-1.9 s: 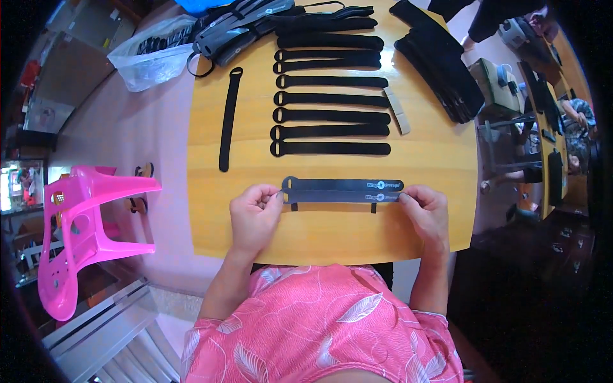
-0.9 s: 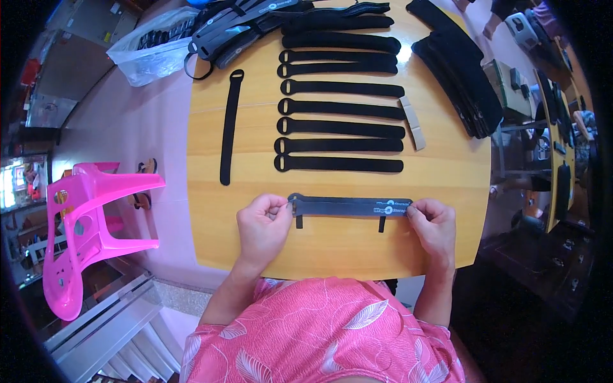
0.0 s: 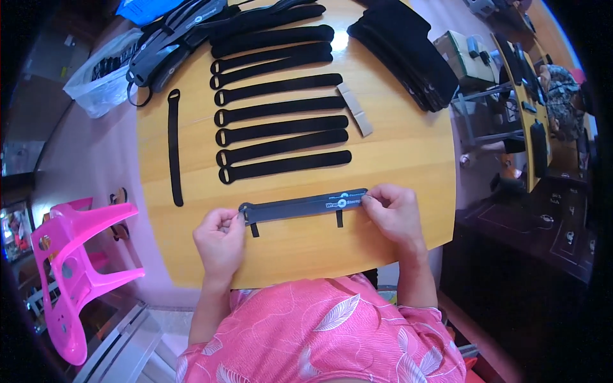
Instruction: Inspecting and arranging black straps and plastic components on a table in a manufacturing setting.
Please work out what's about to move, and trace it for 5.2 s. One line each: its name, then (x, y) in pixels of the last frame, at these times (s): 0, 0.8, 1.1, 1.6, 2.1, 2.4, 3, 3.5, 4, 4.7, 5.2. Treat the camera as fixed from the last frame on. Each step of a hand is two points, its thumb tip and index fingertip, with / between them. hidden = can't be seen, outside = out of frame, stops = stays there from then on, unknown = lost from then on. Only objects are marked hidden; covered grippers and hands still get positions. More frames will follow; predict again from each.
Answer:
left hand: (240, 215)/(239, 217) (244, 215)/(245, 216) (238, 216)/(237, 218) (240, 215)/(239, 217) (242, 215)/(241, 217) (242, 215)/(241, 216) (242, 215)/(241, 216) (240, 214)/(240, 215) (246, 213)/(245, 215) (243, 212)/(245, 213) (252, 243)/(249, 222)

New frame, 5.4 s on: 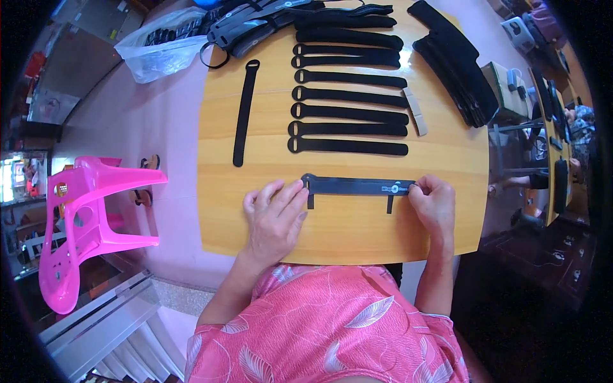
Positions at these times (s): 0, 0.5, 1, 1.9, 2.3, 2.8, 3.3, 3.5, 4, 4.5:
left hand: (301, 215)/(303, 193) (309, 222)/(307, 192) (313, 217)/(308, 187) (313, 217)/(304, 187) (308, 217)/(302, 188) (319, 230)/(314, 198) (318, 226)/(310, 193) (311, 225)/(305, 195) (327, 228)/(327, 200) (307, 214)/(306, 188)
right hand: (417, 188)/(416, 191) (415, 188)/(416, 191) (413, 188)/(415, 190) (380, 220)/(399, 186) (422, 209)/(428, 190) (387, 220)/(391, 200) (391, 214)/(390, 192) (391, 216)/(391, 193) (350, 221)/(353, 194) (448, 186)/(431, 173)

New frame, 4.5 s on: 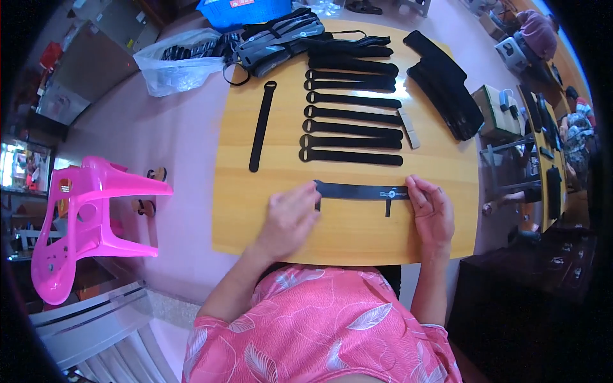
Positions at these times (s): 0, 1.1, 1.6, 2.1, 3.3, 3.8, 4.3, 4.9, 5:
black and grey strap with white logo: (261, 125) (274, 224) (314, 233) (350, 217) (359, 199) stops
left hand: (313, 217)/(313, 194) (292, 238)/(296, 227) (281, 235)/(280, 224) (295, 226)/(293, 225) (307, 200)/(305, 204) stops
right hand: (439, 192)/(423, 181) (305, 240)/(302, 221) (351, 234)/(348, 226) (399, 221)/(402, 217) (413, 199)/(412, 204) (410, 201)/(409, 203) stops

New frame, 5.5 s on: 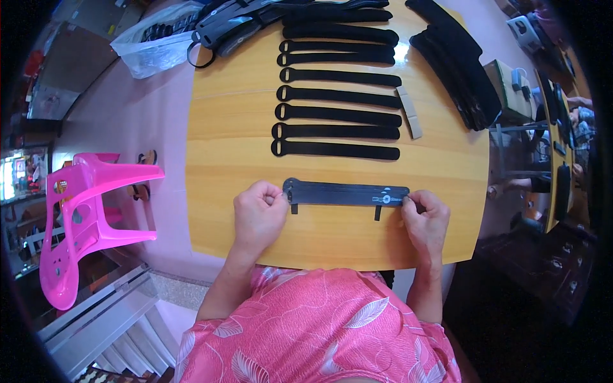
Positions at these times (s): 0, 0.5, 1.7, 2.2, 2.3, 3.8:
left hand: (283, 194)/(281, 199) (278, 194)/(278, 200) (279, 194)/(279, 200) (279, 193)/(279, 199) (279, 193)/(279, 199) (310, 227)/(308, 194)

